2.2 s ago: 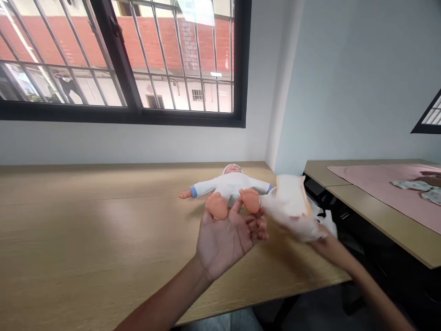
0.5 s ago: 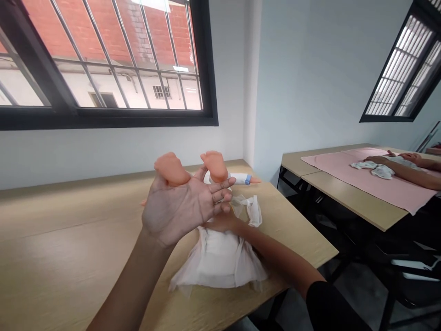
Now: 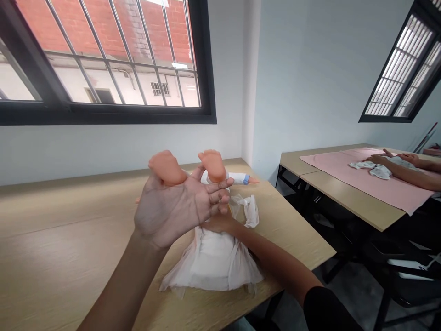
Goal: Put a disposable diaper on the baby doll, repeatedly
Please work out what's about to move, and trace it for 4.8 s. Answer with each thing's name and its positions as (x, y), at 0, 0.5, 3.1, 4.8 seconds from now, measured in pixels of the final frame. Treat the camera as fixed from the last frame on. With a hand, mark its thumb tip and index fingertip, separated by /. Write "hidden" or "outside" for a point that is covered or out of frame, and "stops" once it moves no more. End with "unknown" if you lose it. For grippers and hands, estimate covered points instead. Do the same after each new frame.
baby doll in white outfit: (204, 181) (209, 196) hidden (210, 196)
left hand: (184, 165)/(215, 165) (212, 242)/(228, 246) unknown

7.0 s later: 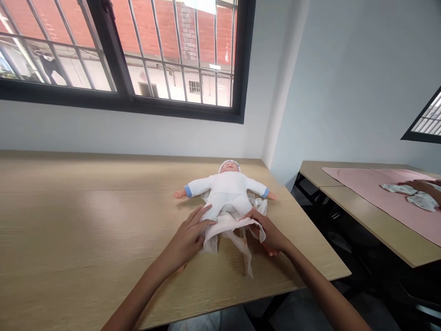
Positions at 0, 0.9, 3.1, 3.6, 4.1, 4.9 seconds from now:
white disposable diaper: (229, 224) (225, 218) (233, 193) (233, 193) (232, 194) (229, 196)
left hand: (201, 235)/(216, 225) (217, 214)/(217, 217) unknown
right hand: (251, 226)/(245, 224) (238, 234)/(234, 222) (247, 185)/(246, 185) (244, 187)/(245, 187) (246, 190)/(249, 189) (261, 186)/(261, 189)

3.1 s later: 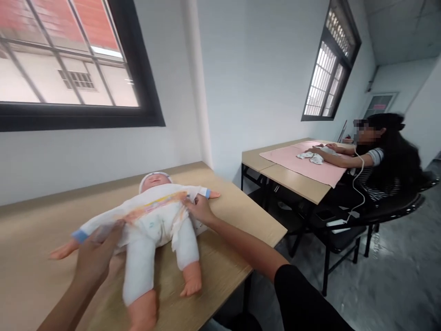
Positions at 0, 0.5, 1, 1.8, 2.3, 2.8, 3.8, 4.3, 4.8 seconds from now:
white disposable diaper: (158, 219) (162, 217) (162, 220) (159, 224) (164, 221) (164, 221) (170, 222) stops
right hand: (183, 199)/(184, 199) (181, 204)/(185, 201) (184, 206)/(190, 202) (204, 194)/(205, 196) (219, 184)/(221, 185) (224, 186)/(224, 187) (191, 203)/(194, 204) (188, 206)/(194, 202) (196, 201)/(201, 196)

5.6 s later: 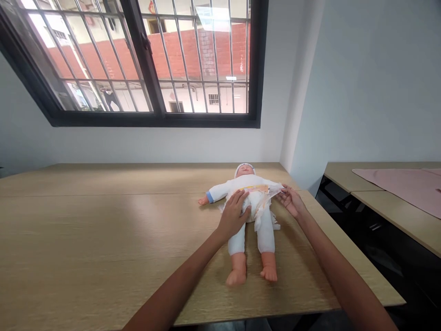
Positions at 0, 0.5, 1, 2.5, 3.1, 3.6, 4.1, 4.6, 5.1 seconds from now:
left hand: (249, 206)/(250, 194) (249, 206)/(251, 194) (250, 208)/(251, 195) (275, 192)/(272, 191) (273, 191)/(266, 194) unknown

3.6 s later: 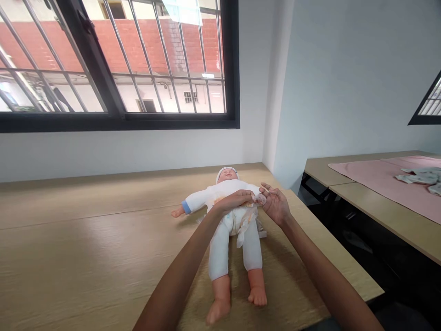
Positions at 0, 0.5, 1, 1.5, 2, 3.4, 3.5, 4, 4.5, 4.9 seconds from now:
right hand: (268, 191)/(265, 184) (259, 193)/(264, 186) (261, 193)/(266, 184) (262, 195)/(267, 185) (262, 195)/(267, 188) (259, 195)/(258, 198) (260, 195)/(258, 198) (260, 195)/(259, 198) (255, 200)/(251, 195) (255, 201)/(252, 200)

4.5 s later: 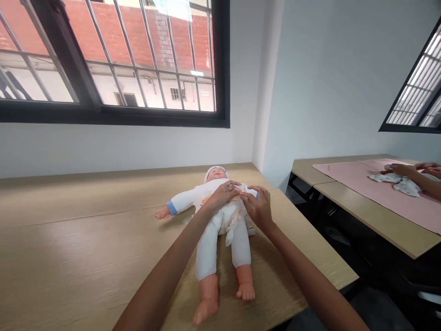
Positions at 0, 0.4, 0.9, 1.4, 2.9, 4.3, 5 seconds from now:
right hand: (246, 198)/(242, 194) (246, 199)/(243, 199) (246, 200)/(243, 200) (248, 199)/(244, 199) (258, 192)/(255, 194) (255, 188)/(257, 192) (258, 187)/(261, 190)

